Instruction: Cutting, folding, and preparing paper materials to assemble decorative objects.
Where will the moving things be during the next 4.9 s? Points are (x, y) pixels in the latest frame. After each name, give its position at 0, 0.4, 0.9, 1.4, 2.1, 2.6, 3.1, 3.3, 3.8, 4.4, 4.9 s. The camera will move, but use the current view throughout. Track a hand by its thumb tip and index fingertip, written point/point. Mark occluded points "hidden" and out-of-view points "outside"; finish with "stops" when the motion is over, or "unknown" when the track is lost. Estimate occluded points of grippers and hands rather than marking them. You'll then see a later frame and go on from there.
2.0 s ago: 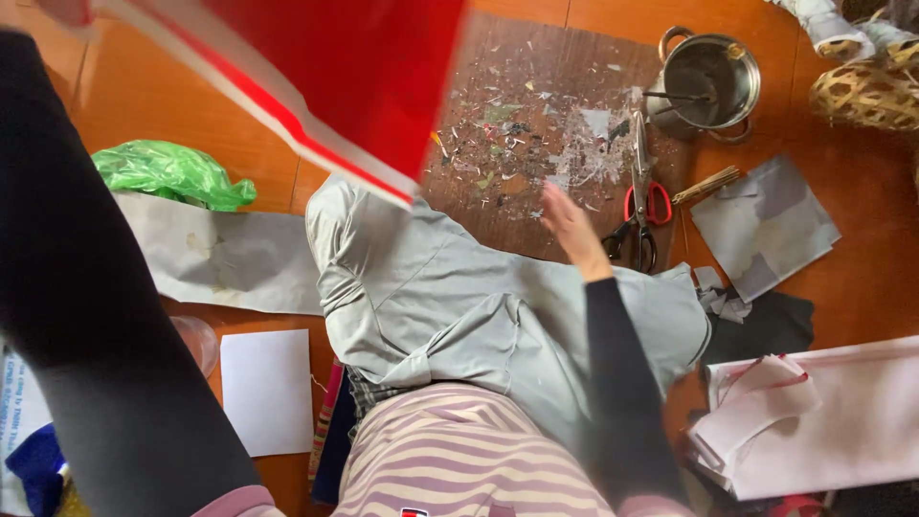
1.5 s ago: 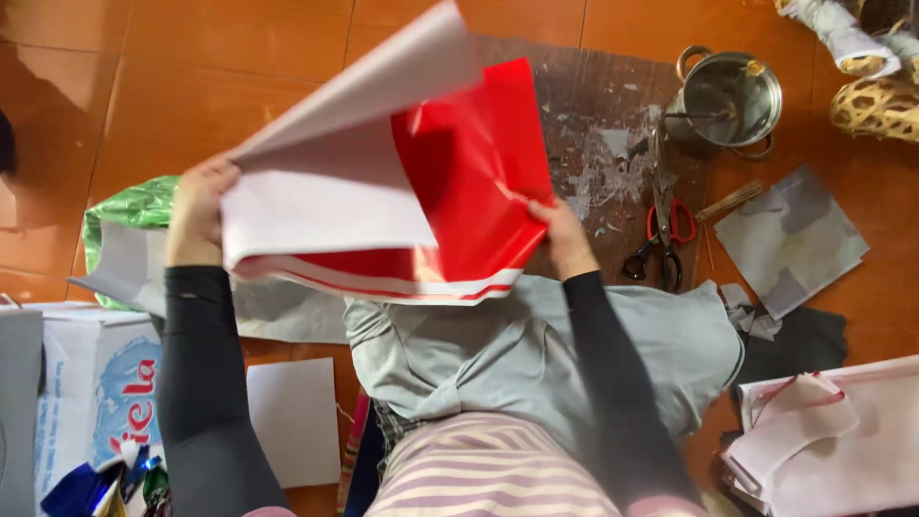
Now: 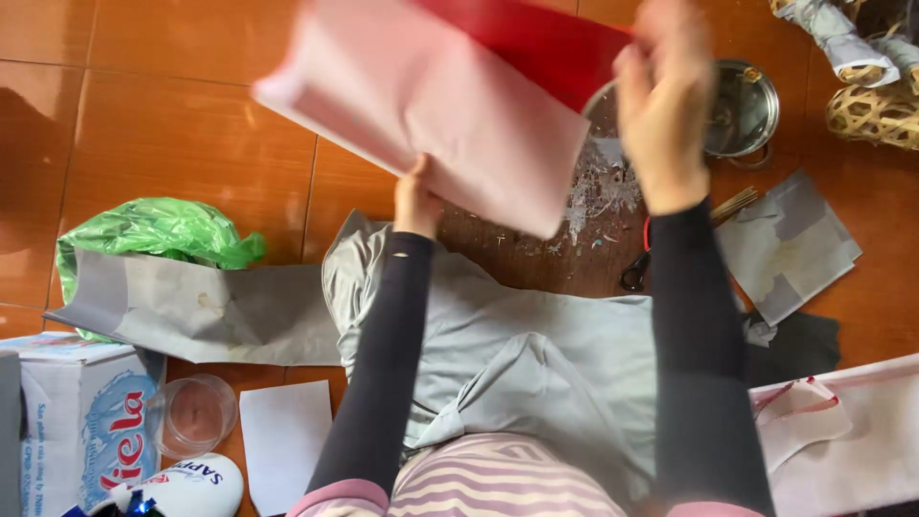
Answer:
red and white folded paper sheet: (445, 108) (478, 159) (492, 156) (498, 149) (488, 142) (495, 118) (508, 126) (509, 132) (509, 133) (505, 130) (499, 138)
left hand: (422, 153)/(429, 150) (482, 203)/(487, 201) (486, 205)/(492, 201) (473, 207)/(474, 210) (470, 213)/(469, 205) (471, 208)/(475, 221) (378, 186)/(368, 183) (378, 196)/(373, 195) (420, 203)/(416, 181) (498, 229)/(500, 198) (495, 231)/(499, 203)
right hand: (627, 55)/(640, 37) (595, 223)/(611, 213) (601, 221)/(610, 214) (549, 214)/(555, 197) (543, 76)/(543, 79) (599, 195)/(604, 191) (601, 218)/(612, 207) (605, 222)/(610, 210) (602, 224)/(604, 211) (602, 222)/(605, 208) (558, 201)/(559, 185)

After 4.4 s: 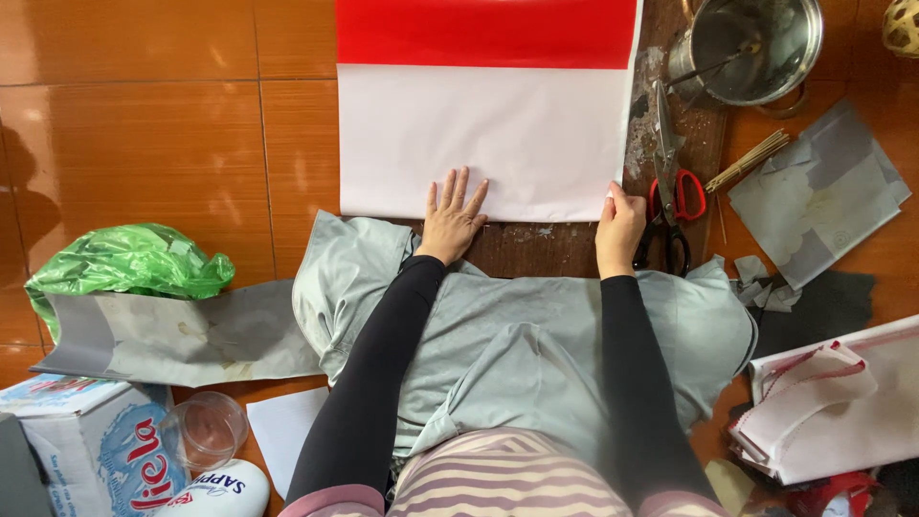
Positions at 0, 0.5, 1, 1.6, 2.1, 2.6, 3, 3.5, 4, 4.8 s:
red and white folded paper sheet: (485, 93) (480, 102) (483, 108) (493, 75) (484, 64) (493, 58) (493, 81) (494, 123) (488, 134) (471, 74)
left hand: (486, 215)/(486, 179) (483, 216)/(486, 183) (465, 210)/(443, 167) (462, 210)/(407, 154) (464, 214)/(407, 158) (464, 213)/(409, 160) (468, 215)/(414, 158) (459, 212)/(429, 184) (475, 217)/(466, 198) (493, 218)/(489, 179)
right hand: (609, 198)/(611, 182) (553, 180)/(554, 160) (539, 181)/(551, 148) (581, 167)/(594, 142) outside outside (593, 145)/(595, 137) (621, 203)/(613, 197) (606, 196)/(610, 186) outside

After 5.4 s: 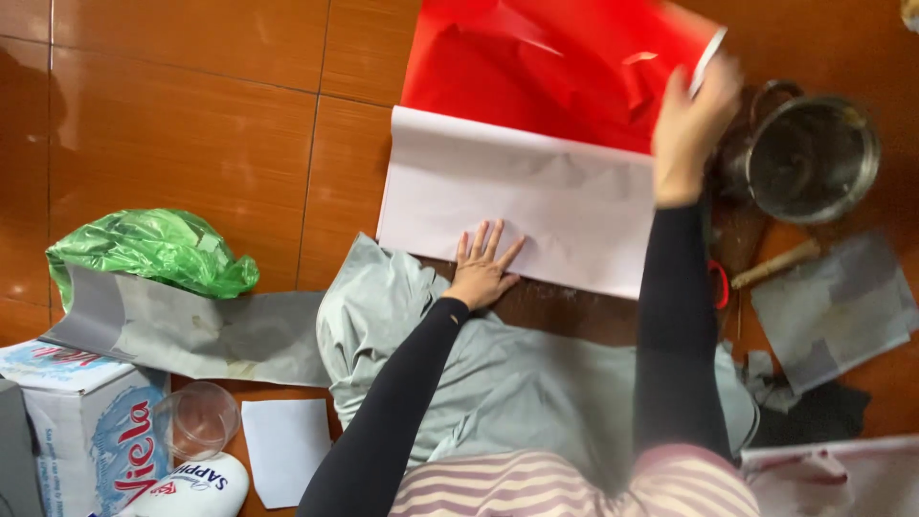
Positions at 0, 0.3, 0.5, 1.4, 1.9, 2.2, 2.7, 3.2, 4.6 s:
red and white folded paper sheet: (531, 144) (532, 191) (529, 198) (527, 211) (526, 209) (529, 206) (527, 204) (533, 205) (539, 191)
left hand: (517, 280)/(521, 238) (518, 274)/(522, 232) (515, 272)/(513, 236) (364, 118)/(389, 128) (406, 107)/(410, 138) (396, 105)/(403, 138) (413, 146)/(398, 150) (400, 116)/(397, 107) (408, 95)/(386, 80)
right hand: (679, 75)/(698, 72) (643, 267)/(643, 253) (653, 285)/(648, 262) (633, 274)/(633, 263) (635, 276)/(636, 266) (637, 276)/(639, 264) (635, 275)/(636, 264) (633, 278)/(634, 267) (640, 278)/(638, 269)

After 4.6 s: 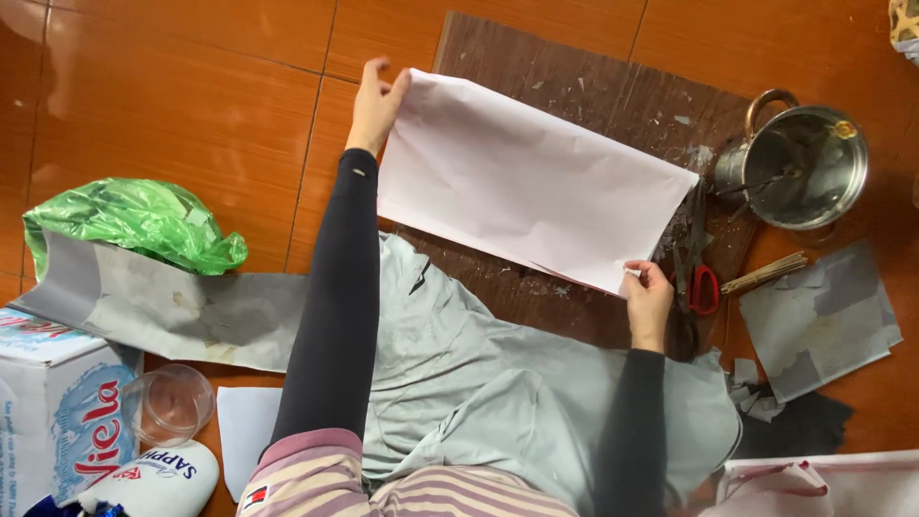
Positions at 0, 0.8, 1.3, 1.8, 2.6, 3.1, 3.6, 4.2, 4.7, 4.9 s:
left hand: (410, 79)/(389, 63) (418, 82)/(402, 51) (384, 152)/(377, 153) (388, 174)/(379, 164) (403, 215)/(386, 180) (513, 252)/(531, 242) (503, 257)/(522, 245) (502, 265)/(511, 253) (510, 253)/(519, 239) (534, 181)/(538, 144)
right hand: (627, 274)/(626, 266) (629, 279)/(627, 271) (636, 267)/(642, 256) (639, 267)/(644, 254) (637, 271)/(643, 257) (640, 271)/(646, 255) (643, 270)/(645, 256) (639, 267)/(643, 254) (571, 241)/(599, 214) (568, 244)/(595, 215)

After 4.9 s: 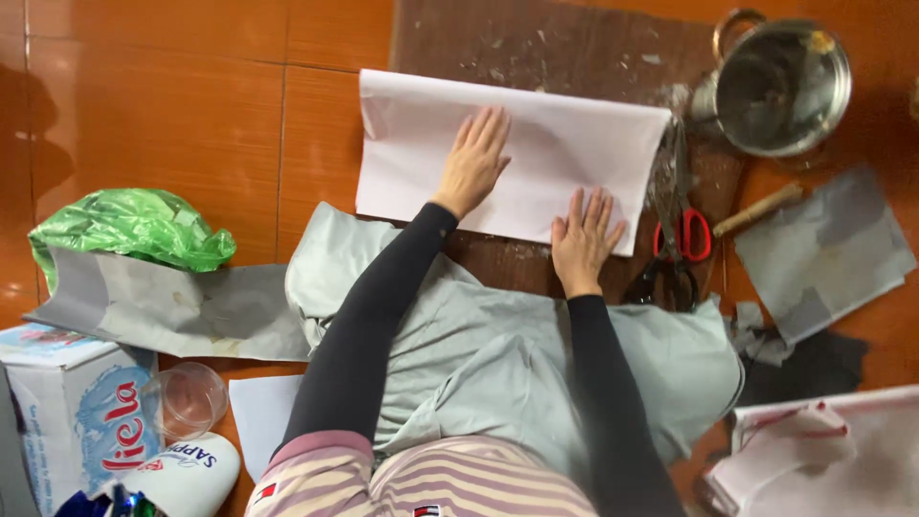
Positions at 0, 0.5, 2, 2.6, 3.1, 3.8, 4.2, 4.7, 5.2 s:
red and white folded paper sheet: (510, 161) (511, 158) (472, 321) (514, 346) (642, 335) (638, 138) (573, 155) (428, 141) (510, 169)
left hand: (509, 160)/(507, 122) (494, 126)/(493, 84) (452, 303)/(464, 300) (541, 340)/(546, 332) (344, 192)/(346, 191) (462, 197)/(473, 179) (472, 188)/(481, 177) (224, 231)/(263, 182) (371, 211)/(358, 173)
right hand: (554, 220)/(578, 187) (557, 220)/(579, 191) (568, 341)/(569, 339) (589, 374)/(588, 333) (790, 375)/(780, 342) (645, 237)/(644, 218) (606, 213)/(620, 186) (489, 197)/(475, 182) (511, 227)/(505, 217)

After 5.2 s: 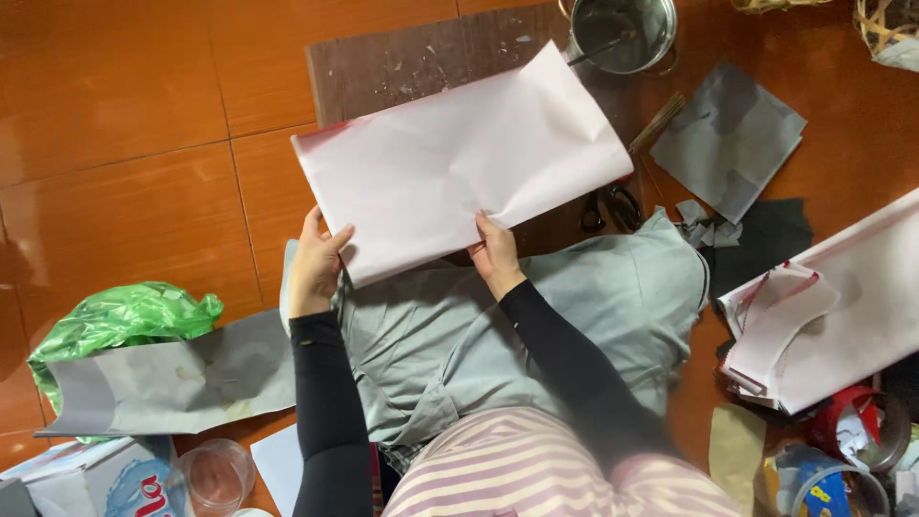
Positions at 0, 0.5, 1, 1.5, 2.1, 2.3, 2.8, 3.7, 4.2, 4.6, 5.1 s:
red and white folded paper sheet: (459, 161) (452, 147) (458, 154) (461, 156) (467, 159) (466, 163) (492, 156) (490, 141) stops
red-handled scissors: (597, 134) (597, 134) (606, 145) (613, 143) (625, 150) (628, 155) (581, 135) stops
black-handled pinking shears: (609, 201) (609, 201) (605, 209) (606, 211) (622, 212) (629, 218) (561, 187) (431, 260) (399, 224) (393, 230) (382, 208)
left hand: (349, 229)/(330, 203) (356, 206)/(332, 173) (365, 214)/(339, 177) (368, 217)/(344, 182) (371, 218)/(349, 185) (375, 219)/(352, 184) (404, 215)/(381, 186) (419, 221)/(403, 210) (415, 221)/(398, 203) (410, 213)/(380, 192) (405, 208)/(371, 184)
right hand: (479, 214)/(472, 208) (476, 190)/(468, 188) (612, 197)/(619, 187) (611, 190)/(631, 156) (622, 196)/(634, 167) (626, 203)/(631, 175) (582, 203)/(590, 177) (477, 288)/(461, 294) (435, 252)/(435, 268) (429, 272)/(432, 275) (419, 253)/(423, 256)

